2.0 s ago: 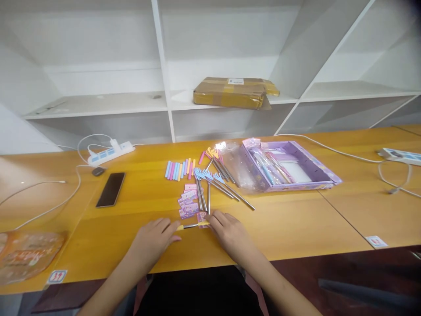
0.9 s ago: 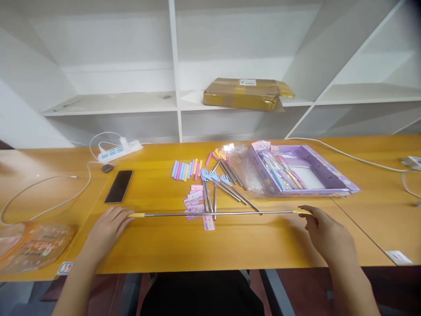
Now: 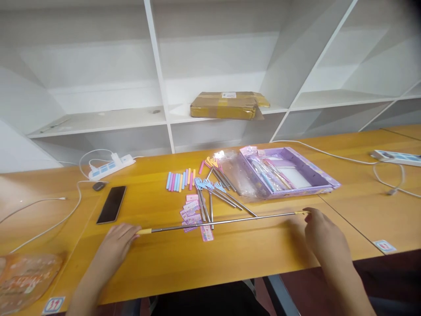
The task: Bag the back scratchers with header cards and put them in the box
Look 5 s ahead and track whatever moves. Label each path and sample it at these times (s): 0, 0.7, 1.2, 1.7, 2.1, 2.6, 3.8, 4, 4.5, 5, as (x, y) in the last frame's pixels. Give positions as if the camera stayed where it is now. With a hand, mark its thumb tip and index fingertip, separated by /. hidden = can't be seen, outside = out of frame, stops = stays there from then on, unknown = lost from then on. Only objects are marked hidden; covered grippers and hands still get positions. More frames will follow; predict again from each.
yellow telescopic back scratcher: (222, 222) (197, 231) (196, 235) (198, 224) (220, 222) (215, 229) (190, 194) (187, 196) stops
clear plastic sleeve bag: hidden hidden hidden hidden hidden hidden hidden hidden (235, 172) (213, 184)
left hand: (136, 234)/(141, 230) (179, 233)/(181, 233) (177, 239)/(177, 238) (169, 227)/(171, 227) (129, 230)/(132, 229) (136, 241)/(138, 236) (180, 202)/(182, 201) (176, 205)/(178, 204) (173, 204)/(174, 200) (189, 213)/(192, 205)
right hand: (311, 220)/(304, 209) (228, 234)/(217, 229) (218, 233)/(220, 239) (233, 224)/(227, 220) (313, 218)/(307, 213) (301, 223)/(297, 218) (222, 179)/(220, 180) (226, 181)/(225, 181) (244, 177)/(246, 178) (212, 195)/(205, 188)

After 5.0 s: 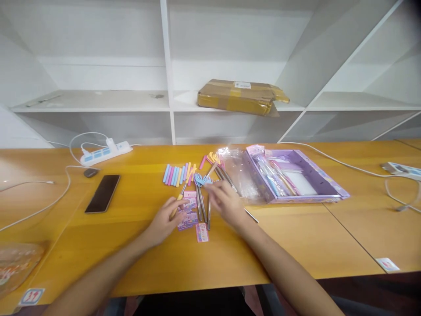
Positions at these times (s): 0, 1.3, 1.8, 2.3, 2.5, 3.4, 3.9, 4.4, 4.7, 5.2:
yellow telescopic back scratcher: (182, 193) (199, 210) (195, 212) (194, 215) (189, 214) (171, 198) (173, 201) (167, 197) (169, 197) (171, 199)
clear plastic sleeve bag: (214, 183) (136, 182) (135, 183) (142, 184) (143, 184) (148, 185) (167, 195) (163, 194) (166, 195) (168, 196)
left hand: (185, 213)/(188, 204) (152, 187)/(155, 191) (154, 188)/(156, 193) (173, 203)/(172, 200) (172, 202)/(169, 199) (166, 194)/(165, 195) (185, 216)/(185, 215) (180, 206)/(180, 207) (183, 211)/(184, 209) (185, 214)/(185, 212)
right hand: (212, 195)/(204, 186) (199, 210)/(190, 209) (195, 213)/(188, 212) (193, 215)/(189, 199) (193, 215)/(190, 200) (196, 213)/(195, 209) (189, 231)/(194, 215) (193, 228)/(191, 216) (194, 229)/(192, 224) (194, 227)/(192, 226)

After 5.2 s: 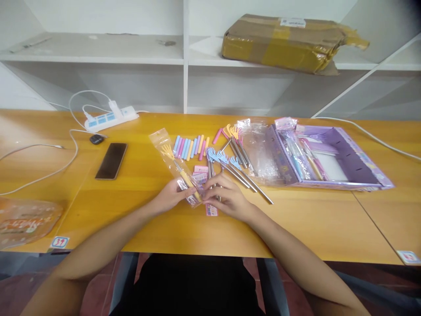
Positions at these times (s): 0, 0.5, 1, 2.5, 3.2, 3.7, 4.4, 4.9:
yellow telescopic back scratcher: (181, 172) (182, 171) (182, 171) (205, 224) (190, 239) (190, 239) (191, 240) (194, 239)
clear plastic sleeve bag: (178, 169) (178, 164) (178, 166) (204, 235) (189, 239) (190, 241) (190, 240) (192, 238)
left hand: (196, 189)/(195, 186) (201, 201)/(202, 195) (201, 201)/(200, 199) (198, 199)/(199, 202) (186, 178)/(188, 181) (188, 179)/(188, 180) (188, 180)/(194, 181) (188, 182)/(197, 178)
right hand: (205, 202)/(203, 201) (199, 200)/(200, 191) (200, 199)/(202, 188) (199, 207)/(198, 206) (204, 187)/(202, 188) (205, 185)/(202, 186) (210, 182)/(213, 178) (208, 181)/(211, 181)

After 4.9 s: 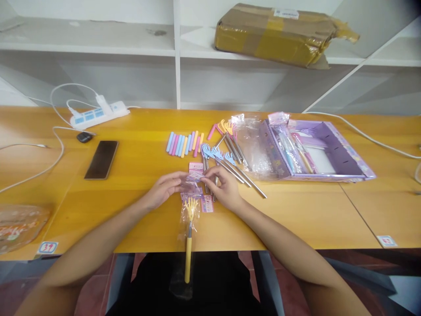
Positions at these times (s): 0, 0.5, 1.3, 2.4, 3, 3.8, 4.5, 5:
yellow telescopic back scratcher: (189, 237) (191, 237) (191, 236) (191, 233) (185, 235) (186, 238) (206, 194) (332, 125)
clear plastic sleeve bag: (188, 237) (189, 238) (189, 240) (189, 237) (183, 236) (186, 235) (204, 190) (334, 114)
pink and purple header card: (195, 176) (195, 178) (193, 185) (191, 182) (189, 183) (192, 188) (179, 149) (347, 74)
left hand: (182, 180)/(192, 176) (181, 179)/(193, 176) (183, 180)/(196, 176) (190, 187)/(191, 173) (192, 189)/(192, 185) (193, 188)/(192, 188) (179, 176)/(178, 163) (173, 167)/(176, 168)
right hand: (203, 179)/(206, 178) (202, 178)/(203, 176) (202, 184)/(195, 182) (204, 183)/(194, 179) (203, 193)/(190, 192) (210, 195)/(208, 202) (200, 201)/(199, 198) (317, 129)/(314, 124)

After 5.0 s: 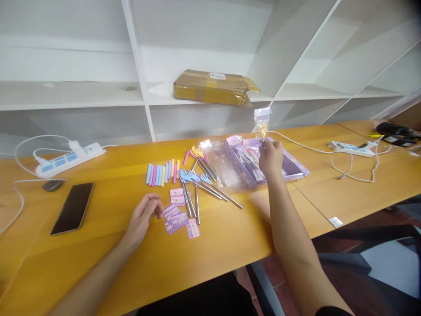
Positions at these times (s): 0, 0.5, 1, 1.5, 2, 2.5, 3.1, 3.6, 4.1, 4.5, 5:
yellow telescopic back scratcher: (266, 146) (257, 161) stops
clear plastic sleeve bag: (264, 139) (256, 160) stops
pink and purple header card: (262, 114) (246, 142) stops
blue handle grip: (149, 174) (149, 174) (149, 174) (149, 174) (148, 184) (144, 190) (168, 203) (169, 205) (166, 206) (166, 207) (164, 204)
blue telescopic back scratcher: (213, 188) (213, 188) (213, 188) (213, 188) (211, 187) (210, 162) (199, 191) (200, 192) (202, 193) (200, 192) (196, 187)
left hand: (155, 200)/(159, 200) (153, 198)/(157, 199) (147, 197)/(149, 197) (150, 194)/(152, 181) (149, 191)/(148, 184) (141, 195)/(144, 190) (161, 208)/(167, 203) (163, 210)/(168, 204) (162, 210)/(168, 204) (162, 211)/(169, 204) (160, 208)/(168, 200)
right hand: (261, 147)/(259, 144) (262, 158)/(259, 154) (239, 160)/(235, 163) (204, 189)/(212, 189) (204, 191)/(211, 191) (207, 170)/(211, 174) (202, 182)/(197, 191) (204, 182)/(198, 190) (203, 186)/(196, 193) (200, 186)/(193, 195) (220, 167)/(215, 172)

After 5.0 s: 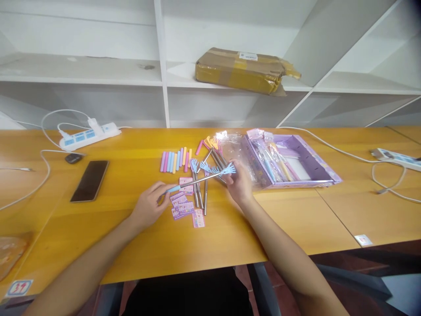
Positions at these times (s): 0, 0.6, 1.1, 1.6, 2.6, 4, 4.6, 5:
blue handle grip: (172, 190) (171, 191) (170, 193) (174, 197) (175, 197) hidden (117, 221) (121, 223)
blue telescopic back scratcher: (207, 177) (203, 180) (199, 183) (194, 190) (194, 193) (204, 209) (215, 217) (218, 217)
left hand: (168, 193)/(177, 186) (166, 194)/(176, 187) (166, 195)/(174, 188) (169, 199)/(178, 192) (173, 201)/(181, 195) unknown
right hand: (237, 160)/(229, 164) (227, 166)/(221, 171) (221, 170)/(217, 175) unknown

